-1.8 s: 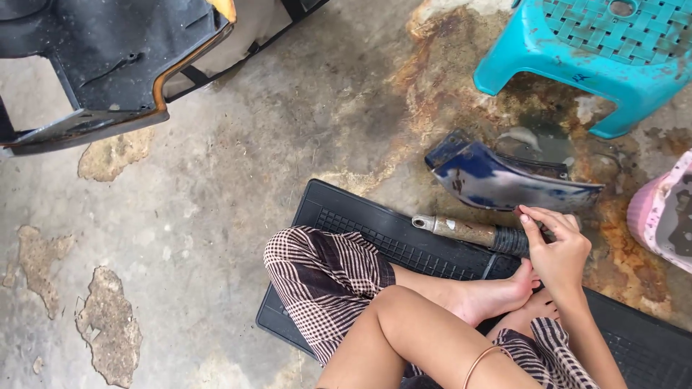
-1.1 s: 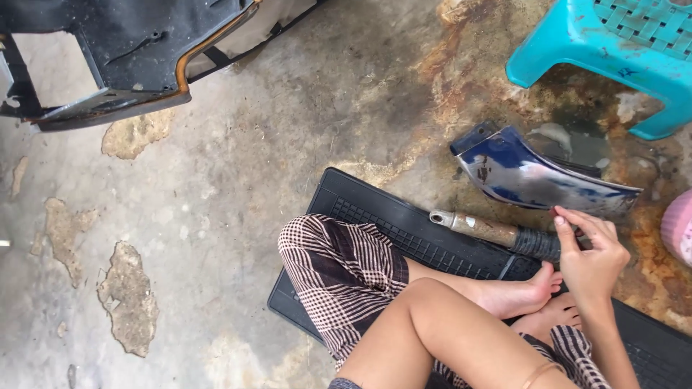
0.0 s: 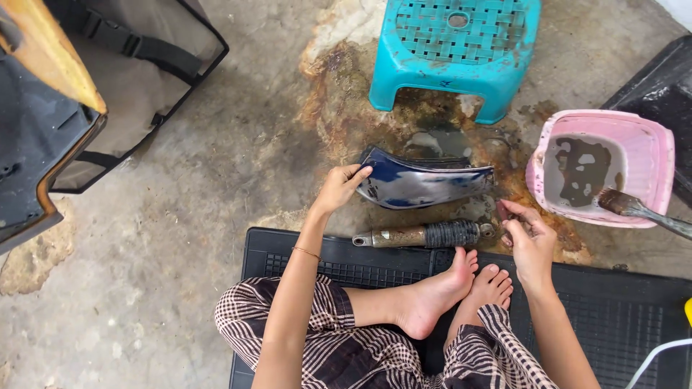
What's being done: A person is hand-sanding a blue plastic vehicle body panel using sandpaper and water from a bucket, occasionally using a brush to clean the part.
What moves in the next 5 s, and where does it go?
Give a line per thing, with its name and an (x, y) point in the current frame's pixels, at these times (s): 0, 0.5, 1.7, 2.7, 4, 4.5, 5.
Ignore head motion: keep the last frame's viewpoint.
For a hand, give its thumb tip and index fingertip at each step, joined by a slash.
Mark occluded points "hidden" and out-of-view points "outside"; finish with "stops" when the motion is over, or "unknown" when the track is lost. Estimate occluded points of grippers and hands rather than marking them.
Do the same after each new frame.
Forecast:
curved blue plastic body panel: (416, 183) (427, 173) (449, 188) (439, 185) (442, 191) stops
small reddish-brown sandpaper piece: (505, 211) (525, 217) (535, 178) (444, 223) (445, 231) (449, 229) (453, 224)
left hand: (367, 168)/(364, 184) (378, 170)/(388, 186) (422, 213)/(421, 206) (402, 215)/(412, 216) (401, 216)/(419, 235) stops
right hand: (504, 223)/(502, 205) (525, 219)/(528, 201) (536, 185)/(532, 171) (452, 224)/(450, 222) (455, 231)/(452, 227) (459, 230)/(456, 226) (460, 225)/(459, 221)

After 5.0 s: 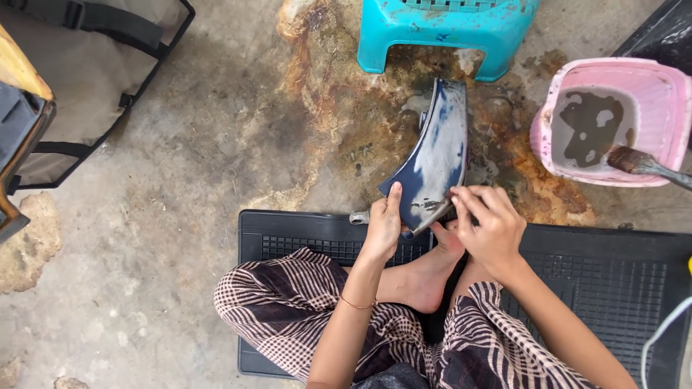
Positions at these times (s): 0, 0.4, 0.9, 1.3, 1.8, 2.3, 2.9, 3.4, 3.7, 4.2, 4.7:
curved blue plastic body panel: (436, 161) (436, 161) (435, 158) (438, 154) stops
small reddish-brown sandpaper piece: (451, 196) (430, 219) (419, 222) (407, 210) (406, 213) (409, 209) (405, 209) (399, 199) (402, 199) (406, 186) (406, 186)
left hand: (395, 190)/(411, 209) (395, 191)/(411, 210) (400, 185)/(413, 208) (398, 185)/(411, 208) (399, 185)/(412, 206) (401, 184)/(416, 204) (402, 183)/(416, 205) (403, 183)/(417, 204) (404, 183)/(418, 203) (402, 182)/(415, 197) (422, 141)/(417, 153)
right hand: (458, 196)/(457, 193) (435, 221)/(433, 216) (425, 225)/(424, 222) (413, 207)/(411, 206) (413, 207)/(410, 208) (415, 207)/(413, 209) (413, 211)/(410, 209) (407, 197)/(406, 194) (413, 199)/(411, 197) (411, 188)/(410, 182) (412, 183)/(407, 181)

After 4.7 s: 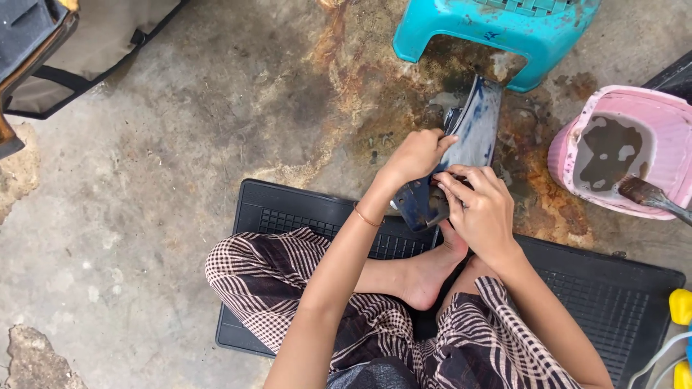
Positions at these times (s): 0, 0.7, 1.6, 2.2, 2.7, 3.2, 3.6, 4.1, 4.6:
small reddish-brown sandpaper piece: (435, 182) (425, 207) (440, 189) (432, 201) (432, 196) (429, 193) (431, 197) (431, 196) (434, 208)
right hand: (442, 180)/(437, 177) (437, 213)/(430, 207) (447, 195)/(443, 191) (443, 211)/(437, 204) (446, 203)/(438, 195) (443, 199)/(435, 192) (445, 199)/(435, 195) (441, 195)/(434, 193) (440, 210)/(438, 206)

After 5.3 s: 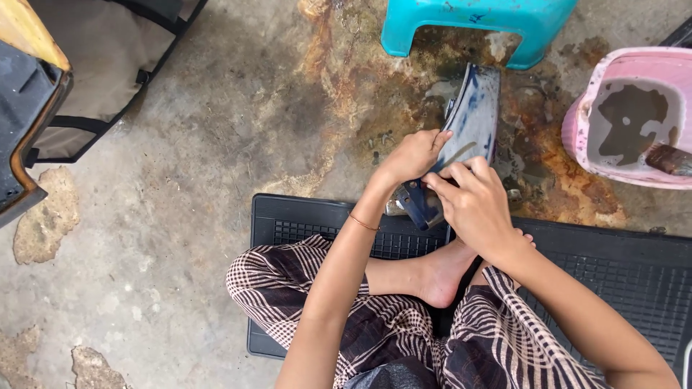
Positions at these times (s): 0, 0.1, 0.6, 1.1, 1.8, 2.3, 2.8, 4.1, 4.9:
small reddish-brown sandpaper piece: (425, 183) (428, 194) (425, 194) (425, 192) (426, 185) (426, 205) (427, 207) (426, 213) (427, 214)
left hand: (449, 134)/(440, 155) (450, 133)/(440, 156) (453, 133)/(444, 154) (451, 132)/(445, 150) (454, 133)/(446, 151) (452, 130)/(448, 146) (453, 130)/(448, 138) (452, 129)/(446, 147) (453, 130)/(447, 149)
right hand: (433, 181)/(429, 176) (433, 194)/(432, 193) (429, 193)/(428, 192) (431, 193)/(431, 192) (429, 184)/(430, 182) (431, 207)/(433, 206) (435, 210)/(431, 203) (437, 219)/(427, 212) (440, 221)/(431, 213)

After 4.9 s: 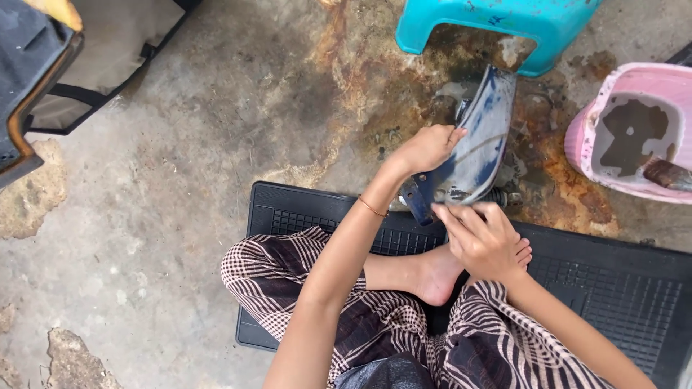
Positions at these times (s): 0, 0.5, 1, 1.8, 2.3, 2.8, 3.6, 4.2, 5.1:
small reddish-brown sandpaper piece: (435, 210) (437, 221) (432, 203) (437, 223) (437, 187) (678, 235) (550, 211) (446, 191) (437, 188)
paintbrush with dark handle: (678, 178) (678, 178) (678, 178) (678, 178) (678, 178) outside (691, 164) (678, 177) (678, 177)
left hand: (463, 130)/(453, 148) (462, 131)/(453, 146) (458, 129)/(452, 145) (461, 129)/(450, 149) (463, 132)/(452, 150) (461, 131)/(439, 153) (458, 130)/(456, 131) (456, 130)/(456, 150) (462, 131)/(451, 153)
right hand: (448, 218)/(438, 209) (450, 233)/(441, 222) (447, 211)/(436, 201) (455, 237)/(440, 224) (445, 188)/(440, 184) outside outside (457, 194)/(450, 190) (440, 185)/(443, 188)

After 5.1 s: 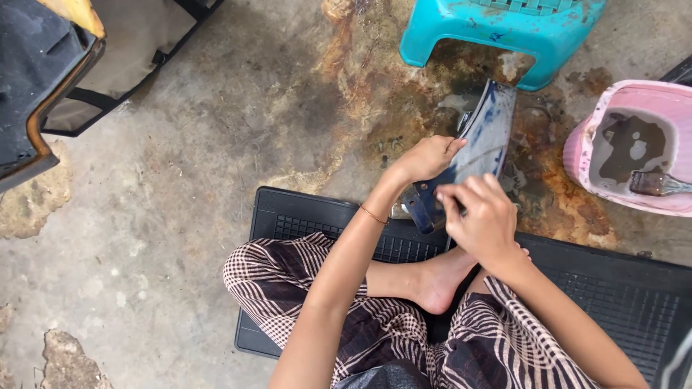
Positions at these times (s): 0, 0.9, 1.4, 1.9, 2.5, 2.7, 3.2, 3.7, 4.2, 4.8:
small reddish-brown sandpaper piece: (439, 194) (434, 207) (433, 206) (436, 198) (433, 207) (432, 207) (439, 199) (439, 192) (441, 187) (441, 186)
right hand: (442, 191)/(445, 194) (438, 207)/(439, 209) (437, 208)/(437, 210) (436, 198)/(440, 202) (436, 208)/(442, 212) (435, 207)/(441, 213) (443, 199)/(447, 201) (443, 190)/(445, 190) (443, 184)/(447, 186) (440, 191)/(444, 192)

